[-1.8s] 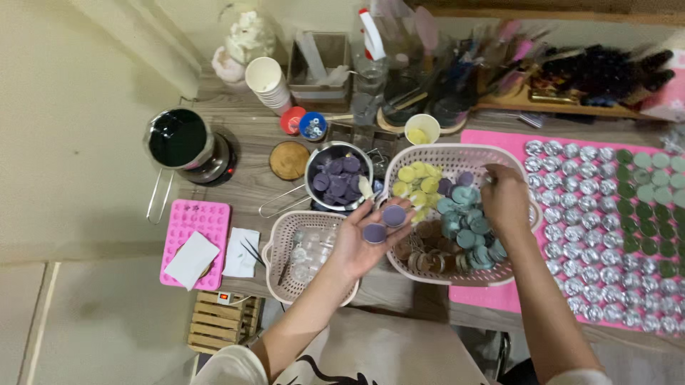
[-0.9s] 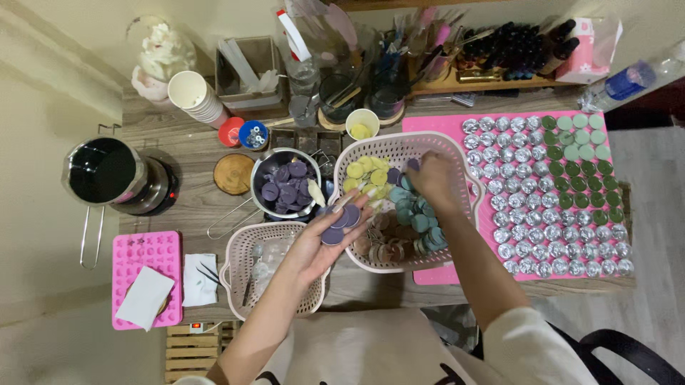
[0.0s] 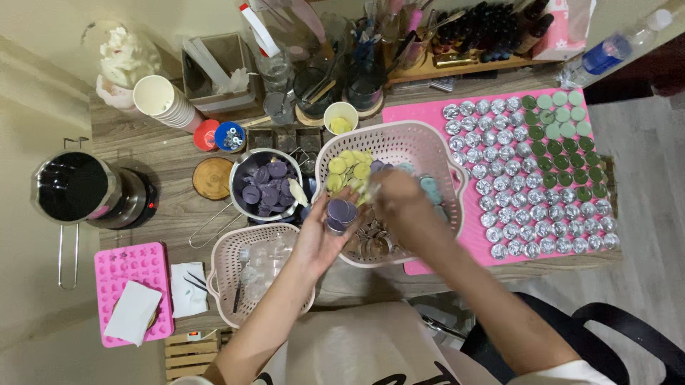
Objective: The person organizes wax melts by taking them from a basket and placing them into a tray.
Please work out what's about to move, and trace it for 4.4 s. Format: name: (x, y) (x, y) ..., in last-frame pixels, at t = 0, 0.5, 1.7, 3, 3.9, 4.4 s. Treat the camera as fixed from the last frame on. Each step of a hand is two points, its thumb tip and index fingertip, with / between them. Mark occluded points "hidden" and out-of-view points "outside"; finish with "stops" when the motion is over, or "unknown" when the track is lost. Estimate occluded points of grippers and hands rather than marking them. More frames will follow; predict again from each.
bunch of purple wax tealights: (340, 215) (318, 224) (311, 228) (307, 239) (321, 244) (319, 237)
left hand: (322, 193)/(351, 188) (308, 201)/(334, 197) (288, 207)/(320, 197) (293, 215)/(321, 207) (307, 220)/(336, 214) (309, 217)/(324, 206)
right hand: (379, 200)/(375, 190) (388, 169)/(396, 150) (386, 176)/(389, 165) (368, 174)/(371, 155) (405, 168)/(404, 165) (346, 217)/(334, 203)

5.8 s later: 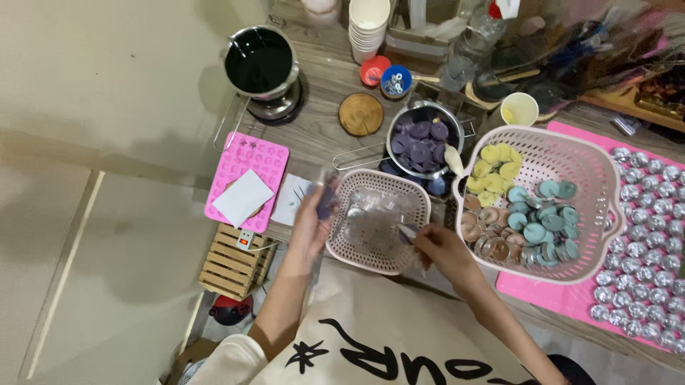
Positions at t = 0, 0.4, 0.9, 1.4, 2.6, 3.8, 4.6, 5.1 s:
bunch of purple wax tealights: (324, 200) (315, 150) (331, 144) stops
purple tealight in clear cup: (408, 233) (392, 222) (386, 220) (380, 215) (439, 160) hidden hidden hidden
foil tealight cup with purple wax: hidden hidden hidden hidden (378, 187) (385, 152) (407, 135) (413, 139)
small cream-handled knife: (454, 160) (454, 160) (454, 160) (454, 160) (454, 160) (472, 155) (427, 177) (421, 175)
left hand: (320, 187)/(326, 177) (328, 151)/(321, 148) (314, 136)/(312, 119) (306, 158)/(303, 156) (362, 182)/(377, 183) (369, 139)/(396, 138) (395, 119)/(415, 120) (407, 126)/(422, 127)
right hand: (415, 239)/(414, 245) (401, 230)/(404, 230) (392, 226)/(394, 229) (386, 220)/(388, 224) (432, 178)/(432, 186) (472, 158)/(484, 152) (431, 189)/(427, 190) (425, 186)/(429, 183)

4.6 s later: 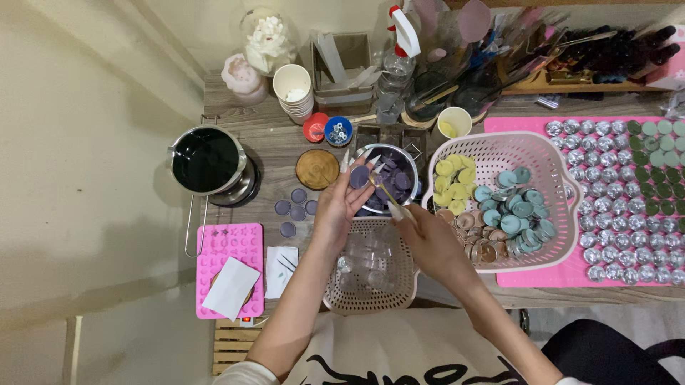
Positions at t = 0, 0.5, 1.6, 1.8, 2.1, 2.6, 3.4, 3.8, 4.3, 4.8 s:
foil tealight cup with purple wax: (360, 176) (367, 178) (376, 178) (379, 177) (376, 176) (379, 172) (343, 162) (353, 167) (362, 173) (338, 177)
small cream-handled knife: (393, 203) (388, 202) (390, 198) (389, 198) (388, 198) (405, 194) (423, 185) (425, 189) (428, 191) (435, 190)
left hand: (344, 168)/(362, 160) (357, 170)/(371, 164) (369, 169)/(382, 162) (370, 170)/(384, 163) (368, 167)/(383, 163) (376, 166)/(388, 157) (331, 150)/(355, 152) (363, 157)/(365, 144) (389, 187)/(395, 161) (360, 176)/(348, 164)
right hand: (399, 221)/(397, 221) (394, 219)/(396, 213) (395, 208)/(397, 215) (394, 207)/(397, 216) (393, 206)/(395, 213) (409, 200)/(411, 202) (426, 190)/(427, 189) (427, 197)/(426, 198) (420, 193)/(420, 193) (438, 198)/(439, 201)

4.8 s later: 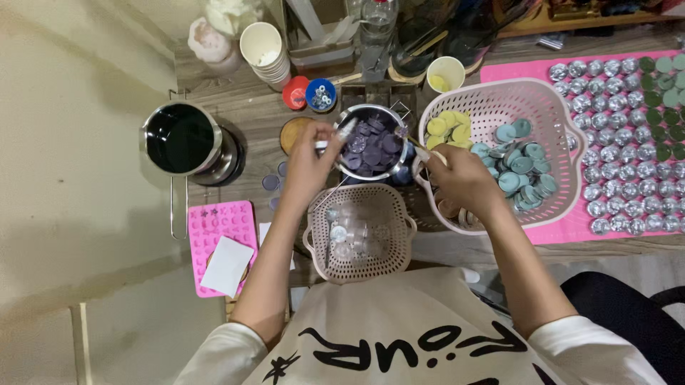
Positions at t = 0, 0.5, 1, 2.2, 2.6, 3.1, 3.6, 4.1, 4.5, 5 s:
foil tealight cup with purple wax: (323, 144) (367, 246) stops
foil tealight cup with purple wax: (274, 203) (274, 203) (279, 201) (314, 129) (355, 130) (359, 132) (364, 132) (365, 132) (370, 122) (371, 127)
small cream-handled knife: (424, 151) (413, 160) (418, 154) (387, 163) (378, 153) (375, 155) (378, 155) (377, 153) (394, 140) (394, 146)
left hand: (344, 142)/(331, 130) (361, 235)/(358, 215) (286, 209)/(267, 196) (293, 132)/(314, 127) (338, 129)/(352, 122) (344, 129)/(356, 123) (353, 129)/(363, 121) (362, 127)/(368, 121) (365, 128)/(370, 102) (365, 131)/(372, 117)
right hand: (428, 159)/(431, 162) (414, 165)/(419, 167) (420, 162)/(423, 164) (385, 163)/(388, 174) (383, 157)/(383, 161) (384, 157)/(383, 167) (384, 158)/(385, 168) (386, 155)/(385, 166) (401, 147)/(398, 164) (401, 150)/(398, 167)

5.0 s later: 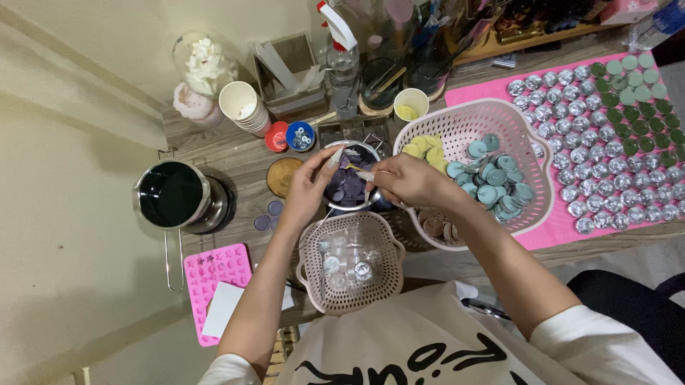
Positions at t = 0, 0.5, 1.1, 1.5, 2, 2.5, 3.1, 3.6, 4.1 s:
foil tealight cup with purple wax: (340, 159) (341, 159) (336, 150) (340, 153) (344, 152) (339, 159) (340, 154) (339, 155) (317, 153)
small cream-handled knife: (365, 173) (367, 174) (366, 167) (367, 169) (365, 169) (368, 171) (371, 171) (370, 171) (383, 168)
left hand: (336, 164)/(342, 150) (335, 162)/(340, 149) (327, 146)/(337, 132) (332, 150)/(341, 134) (337, 150)/(346, 138) (335, 158)/(337, 144) (333, 149)/(341, 149) (329, 147)/(338, 143) (301, 143)/(329, 150)
right hand: (371, 177)/(372, 193) (372, 180)/(372, 193) (376, 174)/(373, 184) (374, 174)/(371, 188) (370, 172)/(366, 181) (370, 177)/(369, 189) (372, 176)/(371, 175) (374, 177)/(371, 172) (388, 174)/(387, 172)

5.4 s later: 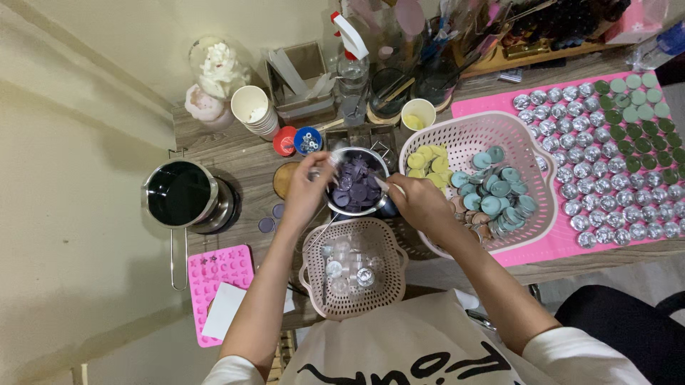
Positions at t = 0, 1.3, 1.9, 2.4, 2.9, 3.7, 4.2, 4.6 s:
foil tealight cup with purple wax: (318, 172) (317, 175) (333, 208) (341, 218) (344, 219) (346, 222) (342, 218) (334, 216)
left hand: (334, 167)/(333, 156) (299, 167)/(323, 155) (320, 196)/(343, 183) (323, 209)/(346, 199) (325, 209)/(352, 200) (326, 212)/(351, 198) (322, 211)/(349, 192) (314, 209)/(341, 198)
right hand: (389, 186)/(389, 184) (380, 181)/(386, 165) (344, 229)/(335, 183) (351, 237)/(342, 205) (373, 231)/(355, 211) (365, 225)/(356, 211) (359, 222)/(351, 206) (347, 245)/(341, 206)

